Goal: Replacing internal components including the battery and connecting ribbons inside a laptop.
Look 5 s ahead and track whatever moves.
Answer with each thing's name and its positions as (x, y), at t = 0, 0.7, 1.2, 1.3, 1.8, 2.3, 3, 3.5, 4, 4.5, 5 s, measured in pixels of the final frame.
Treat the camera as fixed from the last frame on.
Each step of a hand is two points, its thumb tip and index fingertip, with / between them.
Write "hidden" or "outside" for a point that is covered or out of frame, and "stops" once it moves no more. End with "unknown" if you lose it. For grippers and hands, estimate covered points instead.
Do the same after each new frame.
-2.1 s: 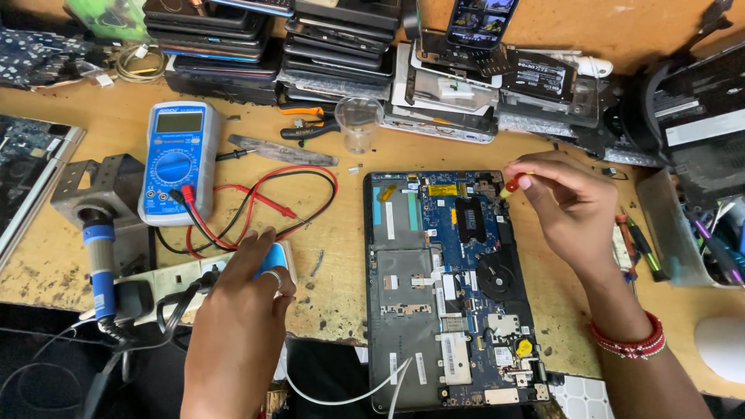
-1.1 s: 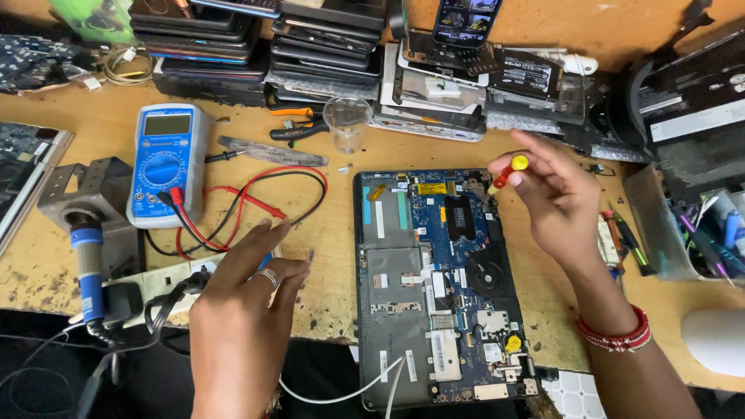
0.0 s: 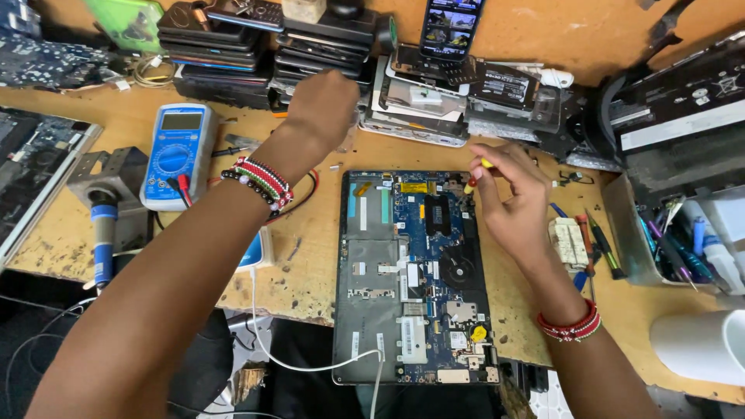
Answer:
red and yellow precision screwdriver: (471, 183) (463, 180) (467, 179) (468, 179) (474, 177) (466, 174) (469, 170) (467, 173) (405, 235) (441, 224) (447, 214)
left hand: (346, 114)/(343, 109) (563, 323)/(571, 324) (535, 306)/(576, 304) (530, 287)/(559, 270) (378, 320)/(387, 294) (385, 313)/(388, 285) (392, 307)/(392, 277) (390, 298)/(384, 268) (377, 279)/(371, 260) (380, 289)/(379, 286) (380, 290)/(379, 289)
right hand: (479, 168)/(468, 146) (465, 175)/(454, 149) (460, 178)/(458, 152) (462, 176)/(457, 151) (481, 170)/(476, 137) (471, 168)/(466, 138) (476, 166)/(473, 134) (478, 166)/(476, 139) (426, 226)/(417, 208) (448, 214)/(443, 207) (452, 206)/(448, 198)

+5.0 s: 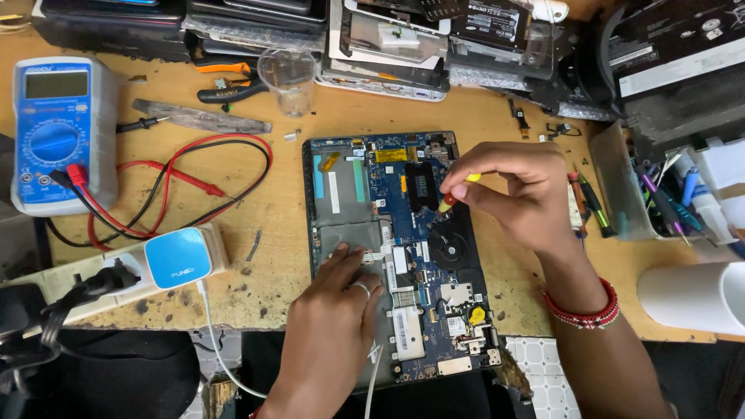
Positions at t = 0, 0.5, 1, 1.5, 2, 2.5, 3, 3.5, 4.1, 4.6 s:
red and yellow precision screwdriver: (449, 199) (457, 203) (446, 209) (447, 208) (457, 215) (458, 214) (449, 217) (450, 214) stops
right hand: (454, 189)/(451, 181) (455, 198)/(456, 184) (433, 211)/(419, 177) (452, 211)/(421, 184) (468, 207)/(463, 173) (473, 207)/(482, 173) (461, 214)/(457, 191) (453, 212)/(457, 186) (458, 199)/(455, 179) (464, 203)/(459, 182)

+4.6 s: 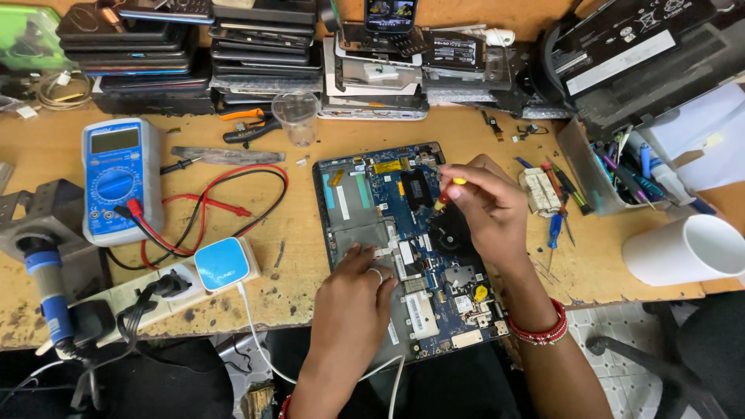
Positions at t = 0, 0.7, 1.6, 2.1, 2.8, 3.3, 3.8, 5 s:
red and yellow precision screwdriver: (443, 198) (443, 195) (442, 197) (445, 194) (447, 196) (435, 217) (425, 230) (467, 196)
left hand: (390, 283)/(386, 276) (389, 283)/(385, 276) (388, 281)/(383, 277) (383, 277)/(384, 267) (388, 277)/(386, 268) (387, 271)/(386, 260) (388, 270)/(387, 256) (391, 285)/(394, 278)
right hand: (449, 191)/(443, 173) (439, 198)/(440, 172) (445, 194)/(441, 172) (452, 187)/(449, 160) (458, 188)/(456, 167) (460, 204)/(462, 189) (447, 220)/(447, 210) (485, 195)/(492, 172)

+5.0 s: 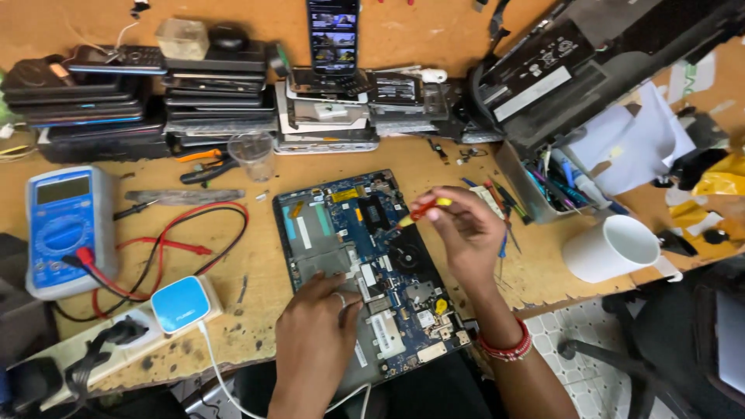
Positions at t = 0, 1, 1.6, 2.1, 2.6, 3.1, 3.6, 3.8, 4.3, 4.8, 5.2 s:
red and yellow precision screwdriver: (414, 215) (459, 248) (461, 249) (437, 220) (427, 209) (419, 207) (409, 200) stops
right hand: (430, 213)/(433, 193) (476, 245)/(484, 232) (472, 241)/(477, 228) (448, 216)/(451, 202) (435, 204)/(435, 193) (422, 204)/(424, 184) (414, 196)/(405, 174) (416, 199)/(413, 179) (422, 195)/(419, 176) stops

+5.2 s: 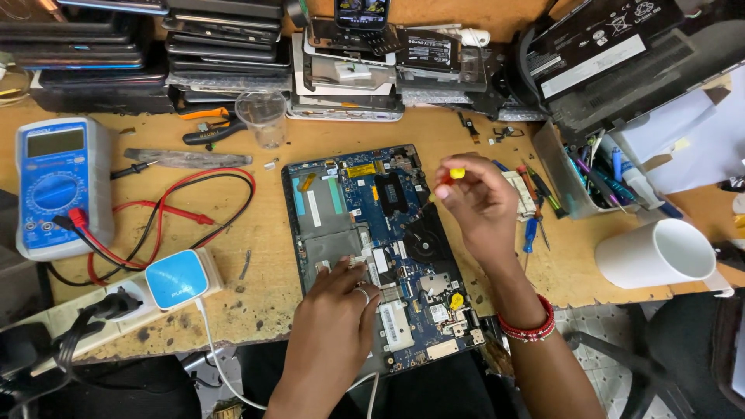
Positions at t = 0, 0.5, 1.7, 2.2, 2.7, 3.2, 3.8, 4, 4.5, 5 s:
red and yellow precision screwdriver: (439, 190) (442, 189) (436, 213) (439, 214) (443, 216) (444, 213) (462, 194) (454, 191) (446, 184) (444, 186)
right hand: (444, 188)/(447, 162) (443, 182)/(445, 144) (438, 215)/(421, 205) (425, 218)/(422, 212) (424, 214)/(423, 210) (423, 216)/(422, 210) (433, 194)/(429, 188) (436, 191)/(440, 183) (437, 190)/(463, 143) (436, 194)/(456, 146)

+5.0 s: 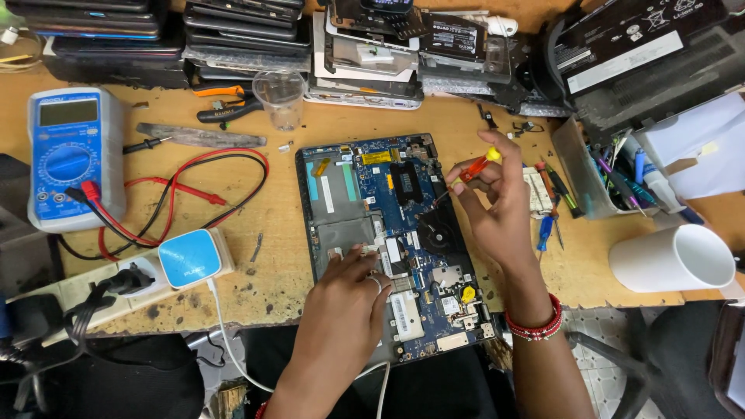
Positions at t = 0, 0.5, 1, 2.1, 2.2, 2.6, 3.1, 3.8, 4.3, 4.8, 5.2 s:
red and yellow precision screwdriver: (464, 177) (459, 180) (462, 185) (469, 178) (468, 180) (478, 174) (439, 228) (430, 233) (425, 235) (427, 232) (423, 238)
left hand: (384, 290)/(378, 289) (385, 290)/(382, 287) (385, 290)/(381, 286) (386, 289)/(383, 287) (387, 289)/(383, 287) (384, 288)/(384, 282) (382, 279)/(384, 269) (383, 277)/(385, 268) (383, 275)/(386, 267) (380, 275)/(384, 264) (382, 270)/(382, 258)
right hand: (454, 184)/(481, 135) (468, 179)/(472, 146) (467, 181)/(472, 156) (482, 170)/(491, 134) (478, 171)/(489, 138) (496, 166)/(507, 141) (464, 220)/(468, 214) (454, 221)/(455, 212) (448, 220)/(447, 212) (451, 221)/(452, 213) (448, 230)/(451, 227)

